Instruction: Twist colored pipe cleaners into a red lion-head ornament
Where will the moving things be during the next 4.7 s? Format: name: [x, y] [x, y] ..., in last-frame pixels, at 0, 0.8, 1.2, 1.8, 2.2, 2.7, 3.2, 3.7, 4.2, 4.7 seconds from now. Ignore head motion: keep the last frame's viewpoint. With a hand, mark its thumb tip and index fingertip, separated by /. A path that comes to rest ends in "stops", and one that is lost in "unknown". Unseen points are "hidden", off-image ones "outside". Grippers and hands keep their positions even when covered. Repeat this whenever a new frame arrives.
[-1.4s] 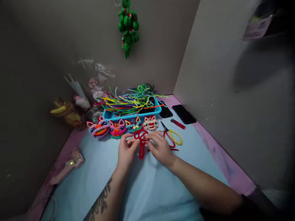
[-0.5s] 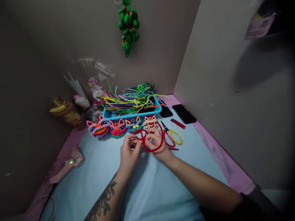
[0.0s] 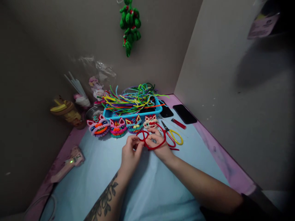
left hand: [142, 144]/[139, 140] [139, 139]/[133, 136] [141, 140]/[133, 137] [141, 140]/[134, 134] [144, 144]/[137, 136] [141, 144]/[135, 136] [141, 141]/[134, 135] [140, 139]/[132, 132] [142, 141]/[135, 133] [146, 143]/[135, 131]
right hand: [146, 139]/[148, 144] [144, 143]/[144, 141] [147, 140]/[147, 141] [145, 141]/[145, 141] [146, 138]/[149, 140] [143, 142]/[145, 137] [147, 138]/[148, 138] [145, 140]/[145, 139] [145, 138]/[146, 142] [146, 138]/[147, 143]

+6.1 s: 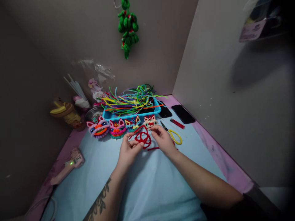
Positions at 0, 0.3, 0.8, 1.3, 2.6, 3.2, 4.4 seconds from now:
red pipe cleaner wheel-shaped frame: [143, 139] [148, 145] [142, 141] [139, 137] [141, 136] stops
left hand: [144, 142]/[135, 135] [149, 149]/[141, 140] [144, 143]/[136, 138] [139, 141]/[132, 136] [140, 140]/[133, 136] [143, 143]/[136, 138] [140, 141]/[134, 137]
right hand: [152, 132]/[150, 130] [149, 136]/[146, 134] [159, 126]/[156, 123] [151, 134]/[149, 131] [149, 137]/[149, 137] [151, 138]/[148, 136] [151, 138]/[146, 137]

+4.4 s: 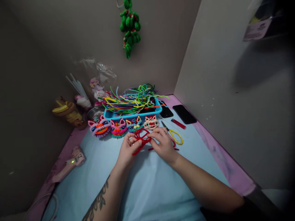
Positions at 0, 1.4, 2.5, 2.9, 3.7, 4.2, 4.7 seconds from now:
red pipe cleaner wheel-shaped frame: [142, 137] [142, 137] [143, 136] [142, 136] [142, 136] [134, 133] [141, 135]
left hand: [141, 140]/[134, 136] [142, 139]/[135, 136] [142, 141]/[136, 137] [142, 141]/[135, 137] [144, 142]/[135, 137] [137, 138]/[129, 136] [141, 139]/[135, 136]
right hand: [152, 138]/[147, 137] [149, 138]/[146, 138] [149, 140]/[146, 141] [148, 140]/[146, 143] [150, 140]/[146, 142] [146, 154]/[143, 156] [146, 140]/[144, 138]

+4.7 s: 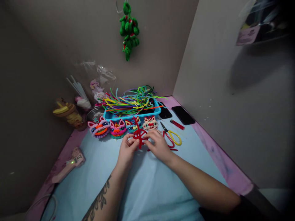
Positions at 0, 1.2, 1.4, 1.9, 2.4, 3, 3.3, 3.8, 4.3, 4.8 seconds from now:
right hand: [145, 140]/[143, 138] [147, 141]/[147, 144] [146, 141]/[145, 142] [144, 141]/[146, 143] [144, 140]/[146, 142] [148, 136]/[146, 139] [146, 140]/[147, 142] [144, 140]/[146, 141] [145, 139]/[147, 142] [145, 140]/[148, 143]

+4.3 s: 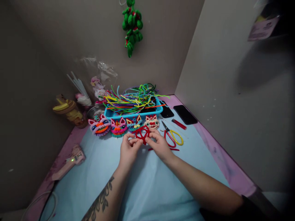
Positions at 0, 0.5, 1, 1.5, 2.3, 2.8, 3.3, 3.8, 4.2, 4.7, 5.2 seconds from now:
red pipe cleaner wheel-shaped frame: [142, 134] [143, 134] [144, 134] [146, 139] [144, 138] [146, 136] [146, 139] [147, 138] [148, 142] stops
left hand: [142, 140]/[134, 138] [141, 140]/[132, 139] [145, 142]/[138, 138] [146, 143]/[140, 145] [145, 143]/[138, 142] [145, 144]/[139, 142] [147, 146]/[141, 143] [148, 145]/[141, 142] [149, 150]/[144, 149] [147, 147]/[143, 145] [146, 148]/[141, 146]
right hand: [146, 138]/[148, 141] [146, 139]/[148, 142] [147, 140]/[148, 144] [150, 146]/[147, 144] [149, 145]/[145, 144] [147, 144]/[143, 137] [147, 146]/[144, 140] [150, 144]/[147, 142] [150, 150]/[146, 145] [151, 149]/[145, 143] [150, 154]/[145, 142]

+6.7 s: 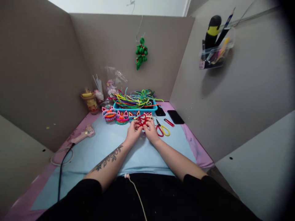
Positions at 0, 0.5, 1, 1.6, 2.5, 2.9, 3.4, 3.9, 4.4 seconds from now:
red pipe cleaner wheel-shaped frame: [142, 123] [140, 124] [137, 123] [138, 123] [141, 127] [137, 127] [139, 125] stops
left hand: [143, 127]/[140, 123] [141, 128]/[137, 125] [138, 125]/[131, 121] [138, 125]/[133, 122] [137, 126]/[136, 123] [137, 126]/[132, 123] stops
right hand: [145, 125]/[145, 127] [143, 126]/[144, 128] [139, 123]/[141, 126] [142, 123]/[142, 125] [145, 121]/[145, 121] [149, 119]/[149, 120] [144, 123]/[145, 123] [143, 124]/[144, 124] [139, 129]/[138, 127]

